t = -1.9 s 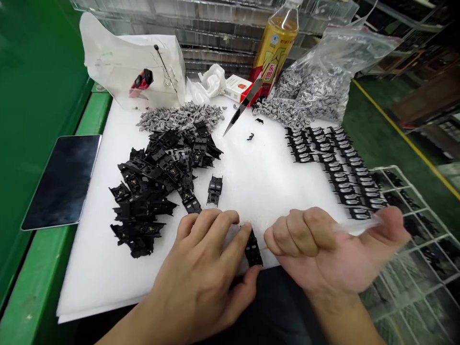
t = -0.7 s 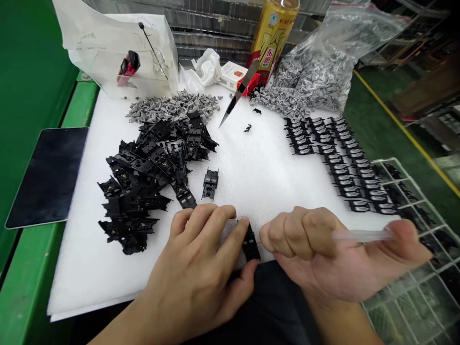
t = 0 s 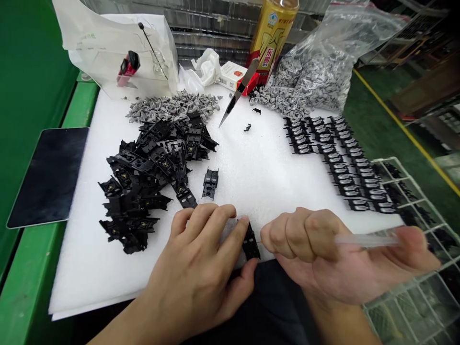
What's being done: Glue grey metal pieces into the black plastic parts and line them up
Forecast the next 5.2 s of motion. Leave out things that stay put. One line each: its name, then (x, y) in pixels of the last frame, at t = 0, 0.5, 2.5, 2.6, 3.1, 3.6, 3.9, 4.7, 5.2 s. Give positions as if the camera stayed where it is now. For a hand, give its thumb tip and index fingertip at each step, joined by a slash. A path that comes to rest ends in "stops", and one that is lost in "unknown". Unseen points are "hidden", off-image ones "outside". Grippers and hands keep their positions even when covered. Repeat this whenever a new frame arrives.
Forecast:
clear glue syringe: (338, 240) (328, 250) (329, 235) (329, 235) (327, 238) (329, 239) (329, 239) (332, 243) (325, 254)
right hand: (444, 227)/(340, 259) (443, 251)/(331, 266) (434, 229)/(333, 258) (441, 225)/(329, 260) (400, 226)/(330, 261) (402, 223)/(331, 261) (405, 223)/(332, 264) (412, 228)/(335, 268) (425, 259)/(329, 278)

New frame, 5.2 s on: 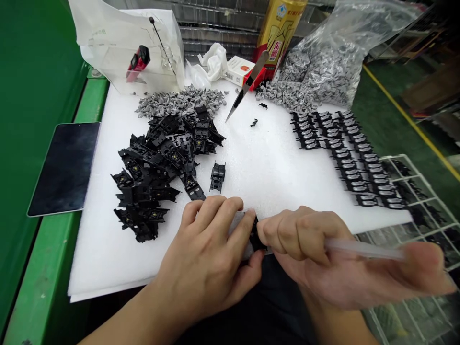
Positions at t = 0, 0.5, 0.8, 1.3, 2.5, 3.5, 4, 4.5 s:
clear glue syringe: (332, 244) (340, 246) (340, 246) hidden (255, 143) stops
small grey metal piece: hidden hidden hidden hidden hidden (289, 158) (278, 197) (277, 203)
left hand: (256, 250)/(255, 215) (258, 250)/(256, 215) (257, 250)/(255, 215) (258, 249)/(255, 214) (253, 251)/(244, 220) (255, 251)/(246, 221) (253, 252)/(254, 217) (255, 251)/(255, 218)
right hand: (438, 238)/(337, 265) (399, 259)/(332, 265) outside/(336, 264) unknown

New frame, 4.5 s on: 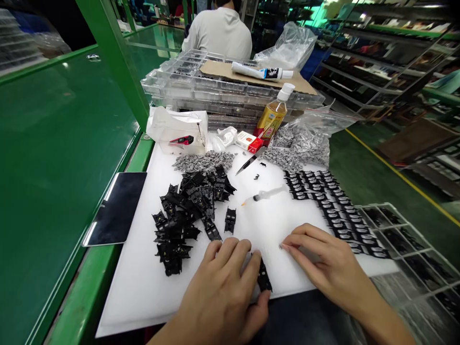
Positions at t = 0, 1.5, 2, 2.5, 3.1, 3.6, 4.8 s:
small grey metal piece: (281, 246) (264, 275) hidden hidden hidden hidden hidden
small grey metal piece: hidden hidden hidden (257, 156) (276, 240) (282, 245) (262, 271)
right hand: (290, 247)/(283, 250) (275, 262)/(276, 264) (260, 160)/(263, 154) (255, 154)/(256, 151) (290, 255)/(274, 245) (294, 246)/(281, 240) (271, 272)/(264, 273)

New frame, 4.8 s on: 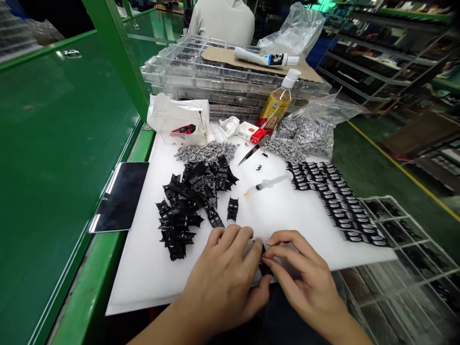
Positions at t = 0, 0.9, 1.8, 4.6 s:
black plastic part: (264, 262) (265, 261) (263, 246) (311, 195)
small grey metal piece: (263, 256) (266, 260) (260, 246) hidden
left hand: (268, 274)/(265, 245) (263, 274)/(270, 243) (256, 261)/(266, 257) (235, 246)/(252, 236)
right hand: (272, 257)/(265, 258) (283, 257)/(273, 247) (284, 255)/(264, 245) (313, 224)/(310, 211)

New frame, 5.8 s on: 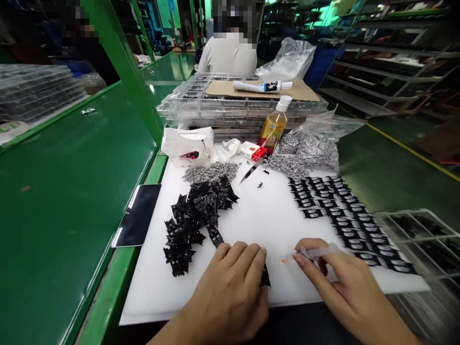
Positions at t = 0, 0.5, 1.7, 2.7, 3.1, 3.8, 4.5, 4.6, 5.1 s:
clear glue syringe: (313, 253) (362, 258) (332, 269) (334, 273) (336, 277) (338, 287) (339, 287) (339, 288) (330, 290)
black plastic part: (264, 273) (268, 284) stops
left hand: (265, 291)/(270, 255) (272, 300)/(267, 273) (275, 297)/(268, 271) stops
right hand: (306, 266)/(302, 259) (353, 256)/(351, 265) (365, 256)/(328, 281) (366, 259)/(333, 284) (372, 266)/(335, 287) (387, 282)/(336, 296) (381, 280)/(337, 298) (387, 283)/(338, 298) (384, 295)/(329, 303)

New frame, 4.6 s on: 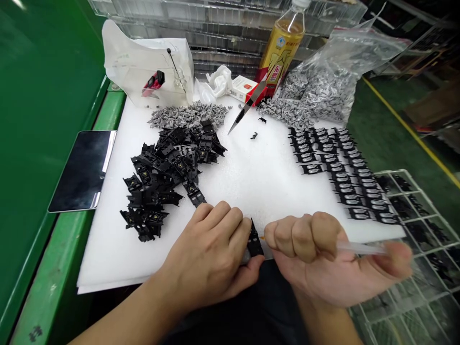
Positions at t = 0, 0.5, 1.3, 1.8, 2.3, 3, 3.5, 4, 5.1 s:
clear glue syringe: (340, 246) (335, 251) (330, 232) (332, 234) (334, 236) (334, 241) (341, 247) (342, 248) (253, 171)
left hand: (262, 254)/(250, 232) (260, 255)/(250, 231) (259, 257)/(249, 233) (259, 258)/(249, 234) (259, 256)/(249, 234) (259, 257)/(248, 234) (261, 256)/(248, 234) (261, 258)/(249, 233) (256, 257)/(234, 238)
right hand: (424, 243)/(337, 257) (437, 264)/(327, 264) (390, 221)/(324, 249) (387, 224)/(324, 248) (396, 227)/(325, 250) (401, 236)/(323, 255) (413, 242)/(327, 259) (404, 241)/(326, 256) (226, 98)/(230, 90)

